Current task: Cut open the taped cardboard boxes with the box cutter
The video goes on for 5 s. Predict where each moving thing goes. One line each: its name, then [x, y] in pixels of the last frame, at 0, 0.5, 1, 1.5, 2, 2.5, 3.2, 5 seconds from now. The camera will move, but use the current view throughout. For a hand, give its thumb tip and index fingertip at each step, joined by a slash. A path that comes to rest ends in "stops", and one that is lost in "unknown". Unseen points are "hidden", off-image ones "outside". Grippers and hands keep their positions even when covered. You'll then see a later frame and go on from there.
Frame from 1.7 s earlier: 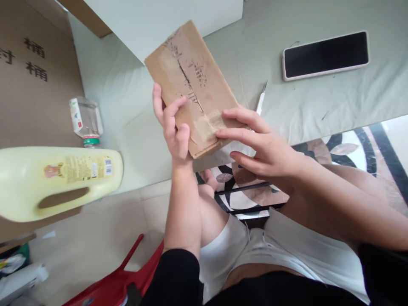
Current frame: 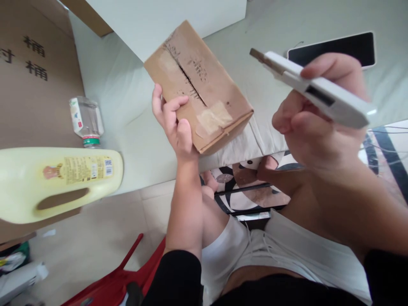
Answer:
small taped cardboard box: [198, 88] [199, 86] [199, 86] [199, 87] [200, 86] [200, 86] [201, 86] [170, 86]
white box cutter: [270, 92] [274, 133] [267, 143] [269, 147] [273, 152] [288, 155] [312, 159] [283, 89]
left hand: [182, 113]/[187, 102] [179, 115]/[187, 101] [181, 119]/[189, 102] [182, 123]/[187, 104] [183, 124]/[187, 104] [184, 123]/[188, 103] [185, 121]/[187, 104] [141, 128]/[144, 97]

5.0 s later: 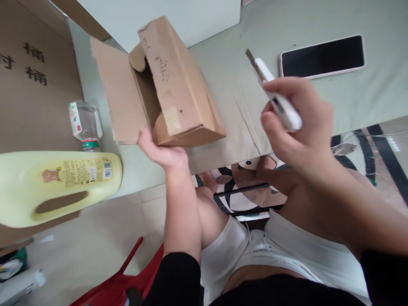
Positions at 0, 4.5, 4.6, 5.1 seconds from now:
small taped cardboard box: [167, 89] [223, 132] [224, 130] [227, 136]
left hand: [140, 131]/[142, 100] [171, 118]/[190, 126] [172, 119]/[190, 126] [177, 122]/[187, 132]
right hand: [265, 120]/[257, 99] [269, 98]/[271, 91] [269, 97]/[274, 86] [261, 107]/[258, 106]

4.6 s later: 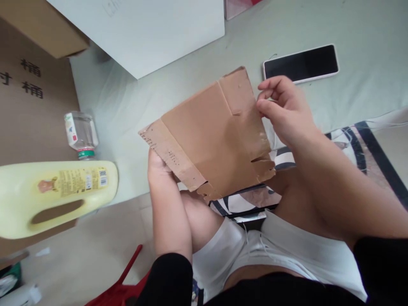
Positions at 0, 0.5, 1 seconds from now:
left hand: [164, 127]/[182, 133] [169, 130]/[179, 139] [173, 135]/[177, 125]
right hand: [252, 104]/[255, 94] [244, 114]/[243, 112] [253, 99]/[260, 82]

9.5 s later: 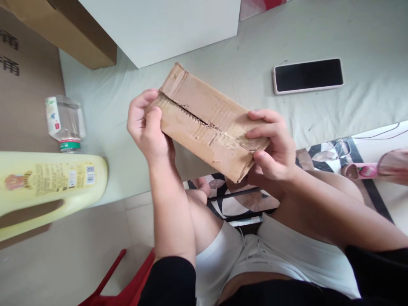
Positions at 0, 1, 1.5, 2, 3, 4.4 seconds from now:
cardboard box with torn seams: [209, 124] [215, 132] [192, 114] [192, 63] [200, 111] [199, 112]
left hand: [159, 113]/[152, 98] [166, 118]/[169, 104] [124, 121]/[128, 106] [159, 110]/[177, 111] [168, 113]/[160, 97] [170, 118]/[172, 104]
right hand: [252, 157]/[245, 139] [256, 161]/[251, 141] [247, 139]/[236, 120] [237, 162]/[227, 124] [244, 162]/[233, 146] [279, 110]/[277, 91]

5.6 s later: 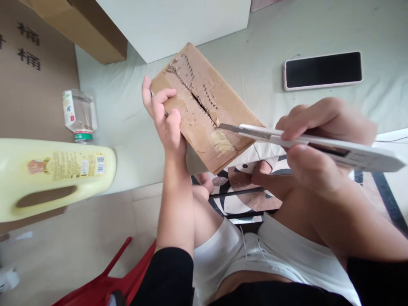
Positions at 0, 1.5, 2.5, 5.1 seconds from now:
cardboard box with torn seams: [204, 106] [208, 108] [206, 116] [232, 90]
white box cutter: hidden [317, 153] [279, 134] hidden
left hand: [174, 110]/[177, 97] [174, 116]/[178, 99] [158, 114]/[142, 86] [142, 101]/[156, 89]

